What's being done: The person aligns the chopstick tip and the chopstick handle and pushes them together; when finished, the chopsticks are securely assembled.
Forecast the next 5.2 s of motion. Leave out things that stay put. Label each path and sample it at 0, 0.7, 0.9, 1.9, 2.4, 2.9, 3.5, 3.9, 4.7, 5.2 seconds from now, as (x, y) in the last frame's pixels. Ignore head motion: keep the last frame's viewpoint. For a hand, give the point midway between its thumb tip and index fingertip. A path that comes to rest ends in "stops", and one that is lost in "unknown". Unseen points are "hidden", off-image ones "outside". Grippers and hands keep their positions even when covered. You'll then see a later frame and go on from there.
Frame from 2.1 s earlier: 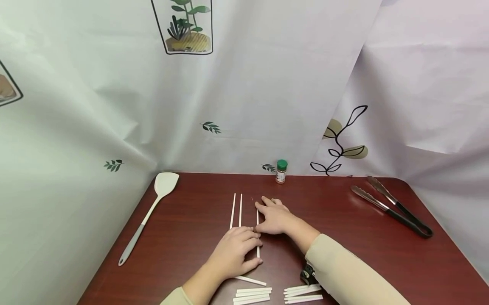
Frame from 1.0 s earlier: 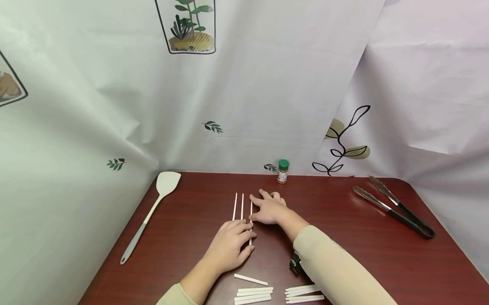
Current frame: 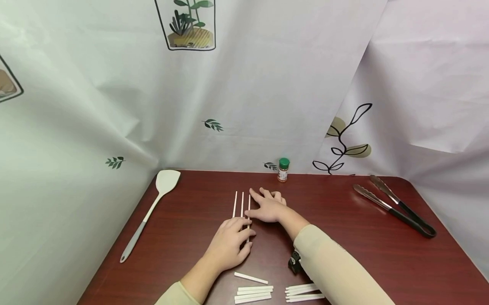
left hand: (249, 241) (250, 240) (250, 241) (249, 239) (253, 244) (263, 275) (264, 286) stops
right hand: (245, 202) (252, 210) (262, 222) (284, 255) (285, 275) (284, 285) (283, 291) (282, 294) (282, 295) (286, 286)

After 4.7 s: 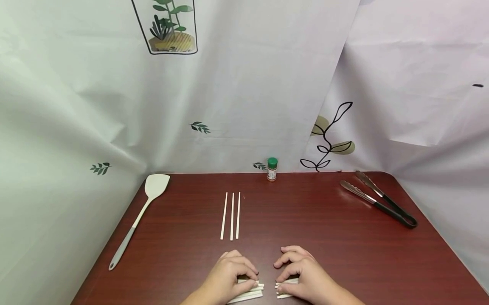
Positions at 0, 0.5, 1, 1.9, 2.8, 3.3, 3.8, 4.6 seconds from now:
white chopstick handle: (243, 280) (243, 277) (242, 270) (248, 277) (250, 280) (249, 281) (249, 283) (247, 274)
white chopstick tip: (292, 280) (292, 274) (294, 270) (286, 280) (285, 278) (285, 280) (283, 281) (283, 269)
left hand: (255, 287) (253, 286) (252, 276) (259, 285) (262, 287) (263, 286) (258, 289) (256, 279)
right hand: (272, 293) (275, 283) (275, 276) (268, 286) (269, 287) (268, 288) (268, 290) (274, 270)

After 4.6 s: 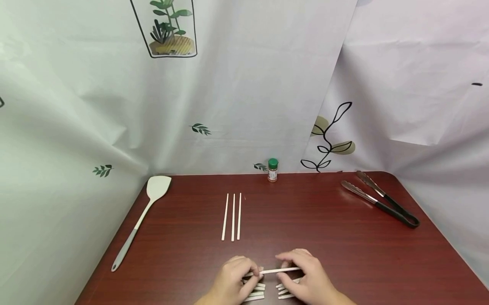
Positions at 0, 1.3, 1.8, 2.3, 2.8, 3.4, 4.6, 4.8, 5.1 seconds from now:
white chopstick handle: (248, 274) (260, 278) (271, 272) (264, 258) (260, 250) (257, 241) (250, 232) stops
white chopstick tip: (283, 269) (283, 250) (275, 237) (265, 229) (259, 222) (257, 215) (250, 208) stops
left hand: (257, 280) (266, 285) (274, 286) (266, 272) (261, 263) (256, 257) (249, 248) stops
right hand: (275, 271) (285, 243) (272, 228) (259, 224) (256, 227) (250, 233) (248, 235) stops

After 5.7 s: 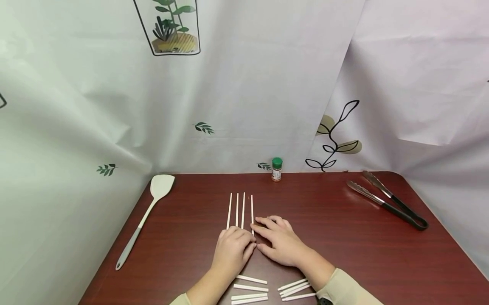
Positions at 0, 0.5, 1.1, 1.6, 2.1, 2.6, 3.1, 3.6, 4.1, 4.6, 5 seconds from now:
white chopstick tip: (293, 284) (293, 284) (293, 284) (296, 285) (296, 285) (297, 285) (300, 268) (292, 276) (290, 281) stops
left hand: (252, 245) (253, 251) (249, 277) (257, 291) (257, 292) (257, 292) (256, 283) (263, 286) stops
right hand: (251, 238) (261, 247) (285, 285) (288, 294) (289, 294) (291, 294) (290, 272) (280, 283) (276, 287) stops

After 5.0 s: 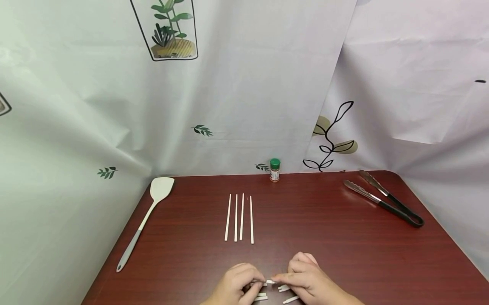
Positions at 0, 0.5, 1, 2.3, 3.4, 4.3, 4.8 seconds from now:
white chopstick handle: (254, 280) (254, 279) (254, 276) (275, 281) (266, 241) (261, 230) (261, 229)
white chopstick tip: (288, 281) (288, 278) (288, 275) (282, 241) (263, 213) (259, 207) (259, 206)
left hand: (261, 287) (261, 285) (263, 282) (276, 293) (266, 249) (260, 238) (261, 237)
right hand: (275, 287) (275, 283) (274, 280) (280, 231) (257, 213) (255, 205) (256, 204)

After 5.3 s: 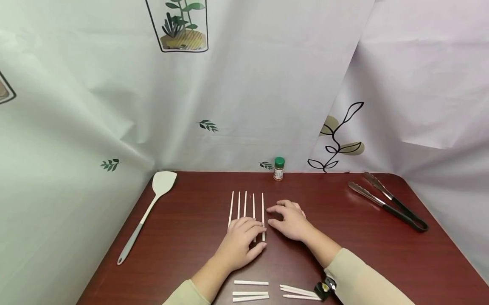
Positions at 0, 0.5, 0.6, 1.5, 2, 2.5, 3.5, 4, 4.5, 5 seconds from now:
white chopstick handle: (251, 283) (251, 283) (251, 283) (256, 286) (255, 287) (256, 287) (258, 277) (261, 279) (265, 283) (264, 283)
white chopstick tip: (297, 289) (297, 289) (297, 289) (297, 289) (301, 288) (303, 288) (307, 272) (303, 278) (300, 287) (298, 287)
left hand: (264, 241) (263, 268) (263, 278) (265, 295) (265, 294) (265, 296) (265, 282) (268, 284) (271, 289) (272, 290)
right hand: (266, 218) (279, 255) (280, 265) (286, 297) (287, 296) (291, 298) (287, 273) (283, 281) (279, 290) (278, 290)

